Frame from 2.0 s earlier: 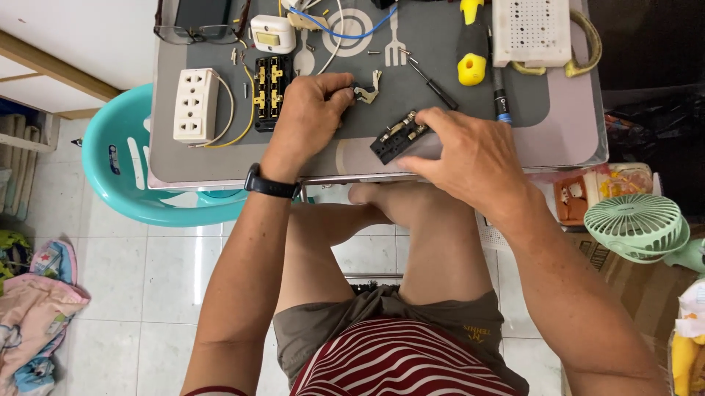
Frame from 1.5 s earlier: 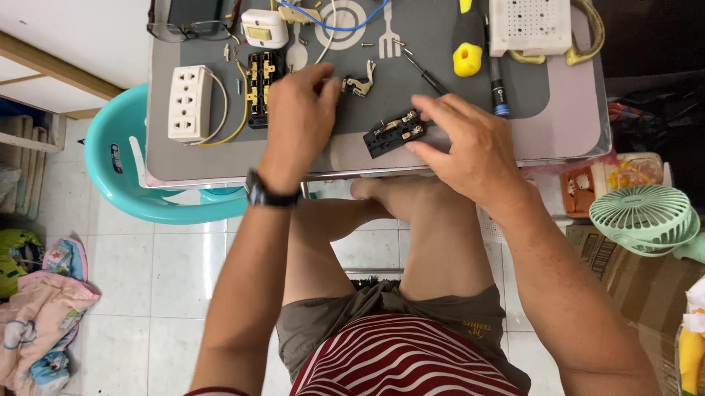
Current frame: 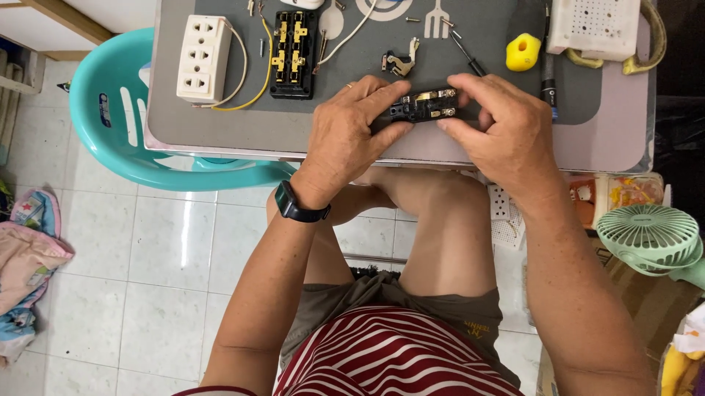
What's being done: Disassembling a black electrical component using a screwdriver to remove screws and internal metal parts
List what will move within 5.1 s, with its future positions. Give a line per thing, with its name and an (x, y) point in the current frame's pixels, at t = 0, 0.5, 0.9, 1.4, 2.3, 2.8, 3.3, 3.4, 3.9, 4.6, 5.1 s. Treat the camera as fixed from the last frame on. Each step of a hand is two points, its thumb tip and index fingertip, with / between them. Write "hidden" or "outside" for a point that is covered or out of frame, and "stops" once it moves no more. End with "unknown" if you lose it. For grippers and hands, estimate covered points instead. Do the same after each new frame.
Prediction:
black breaker base with metal contacts: (423, 106) (418, 107) (418, 108) (420, 108) (424, 104) (411, 101) (414, 100) stops
left hand: (408, 122)/(405, 85) (398, 125)/(406, 81) (398, 122)/(404, 84) (400, 122)/(410, 88) (398, 111)/(415, 82) (386, 107)/(406, 79) (382, 106)/(398, 72) (381, 105)/(399, 69) stops
right hand: (448, 120)/(448, 83) (433, 113)/(437, 85) (434, 109)/(435, 96) (437, 112)/(438, 92) (438, 107)/(436, 86) (425, 84)/(446, 107) (433, 76)/(444, 87) (440, 71)/(452, 86) (430, 74)/(434, 88) (435, 68)/(447, 84) (427, 79)/(442, 84)

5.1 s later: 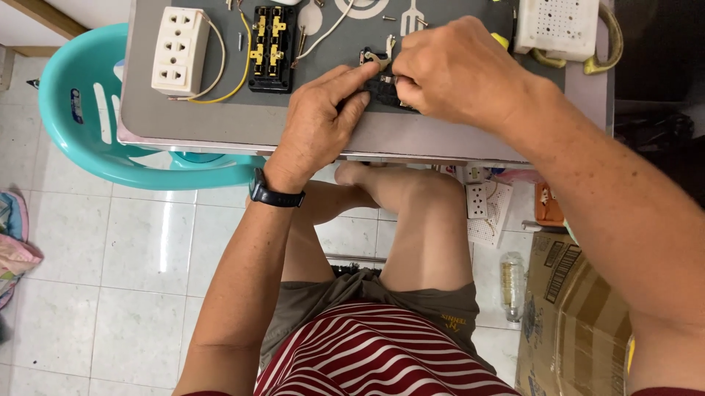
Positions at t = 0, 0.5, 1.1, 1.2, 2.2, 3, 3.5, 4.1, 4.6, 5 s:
black breaker base with metal contacts: (391, 91) (395, 86) (399, 94) (400, 94) (400, 95) (403, 97) (403, 95) stops
left hand: (362, 94)/(377, 63) (368, 97)/(377, 69) (367, 107)/(377, 83) (366, 107)/(377, 82) (373, 109)/(377, 73) (377, 116)/(377, 65) (370, 102)/(373, 68) (369, 100)/(375, 69) (368, 106)/(374, 74) (369, 112)/(377, 75)
right hand: (405, 76)/(420, 81) (407, 110)/(414, 60) (419, 101)/(416, 68) (419, 101)/(415, 69) (416, 107)/(410, 74) (418, 109)/(408, 74) (414, 112)/(416, 79) (415, 112)/(417, 81) (420, 106)/(422, 76) (423, 107)/(426, 74)

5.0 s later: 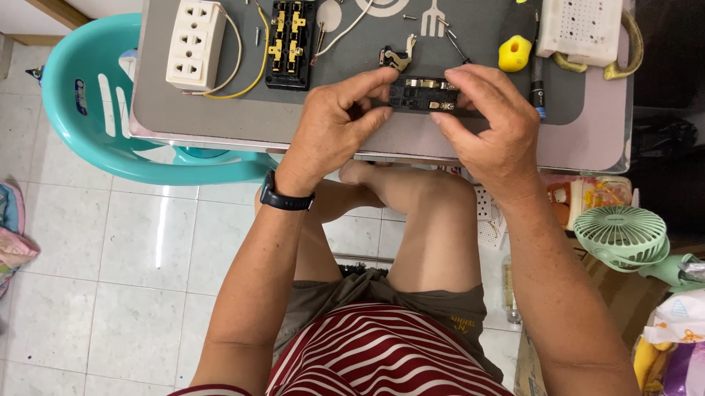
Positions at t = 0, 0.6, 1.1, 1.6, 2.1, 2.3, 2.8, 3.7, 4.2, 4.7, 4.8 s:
switch mechanism with white lever: (397, 56) (397, 56) (397, 56) (397, 56) (397, 56) (404, 55) (390, 39) (391, 49) (392, 48) (379, 43) (377, 40)
thin black screwdriver: (462, 54) (462, 54) (462, 54) (462, 54) (462, 54) (462, 54) (462, 54) (469, 70) (473, 62) hidden hidden
left hand: (386, 112)/(396, 74) (388, 111)/(398, 77) (392, 110)/(397, 79) (395, 106)/(402, 89) (395, 60)/(363, 49) (399, 62)/(385, 46) (378, 51)/(373, 30) (372, 69)/(373, 44) (375, 66)/(373, 41) (368, 57)/(361, 27) (366, 54)/(361, 26)
right hand: (441, 108)/(447, 75) (437, 111)/(448, 75) (443, 107)/(443, 67) (464, 126)/(463, 116) (601, 280)/(562, 263) (622, 133)/(631, 111) (589, 111)/(587, 92) (482, 89)/(489, 87) (478, 77)/(481, 74) (440, 48)/(432, 34) (430, 46)/(422, 27)

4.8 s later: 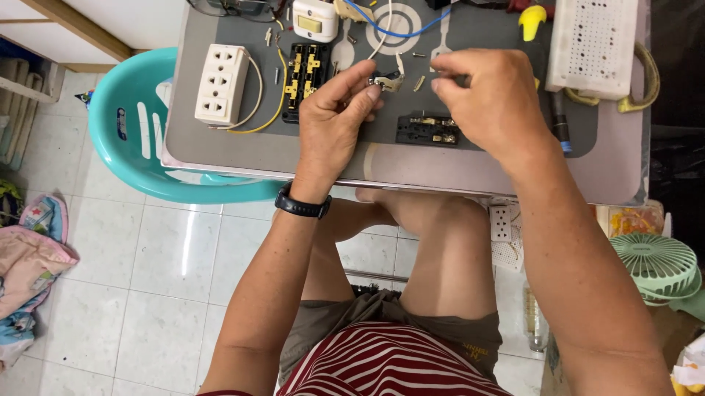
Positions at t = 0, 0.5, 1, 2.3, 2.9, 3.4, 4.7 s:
switch mechanism with white lever: (386, 79) (388, 81) (380, 78) (384, 89) (384, 89) (374, 88) (382, 85)
left hand: (375, 91)/(371, 65) (376, 94)/(377, 66) (367, 90)/(363, 63) (367, 90)/(368, 70) (383, 103)/(372, 64) stops
right hand: (436, 82)/(430, 65) (407, 89)/(401, 78) (515, 32)/(511, 18) (410, 85)/(397, 77) (403, 91)/(395, 72) (397, 90)/(377, 73) (394, 86)/(387, 57)

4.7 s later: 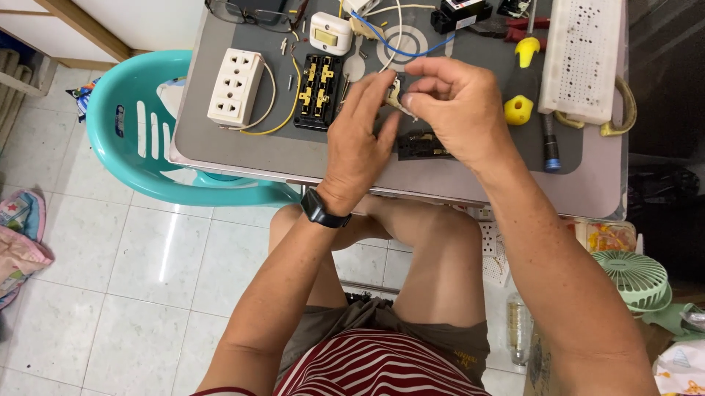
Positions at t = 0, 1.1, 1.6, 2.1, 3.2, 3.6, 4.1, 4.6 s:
switch mechanism with white lever: (397, 96) (375, 83) (387, 89) (384, 88) (390, 92) (386, 87) (389, 93) (390, 93)
small brass metal strip: (426, 99) (426, 99) (426, 99) (424, 100) (415, 100) (410, 100) (417, 97) (410, 105)
left hand: (390, 112)/(390, 74) (377, 96)/(376, 80) (387, 100)/(386, 87) (385, 96)/(384, 89) (394, 101)/(386, 97) (391, 95)/(384, 85) (394, 100)/(396, 85) (398, 98)/(397, 86)
right hand: (407, 98)/(402, 71) (428, 78)/(422, 63) (444, 90)/(443, 78) (431, 98)/(429, 100) (402, 122)/(398, 115) (418, 105)/(409, 102) (425, 96)/(421, 103) (415, 101)/(414, 109)

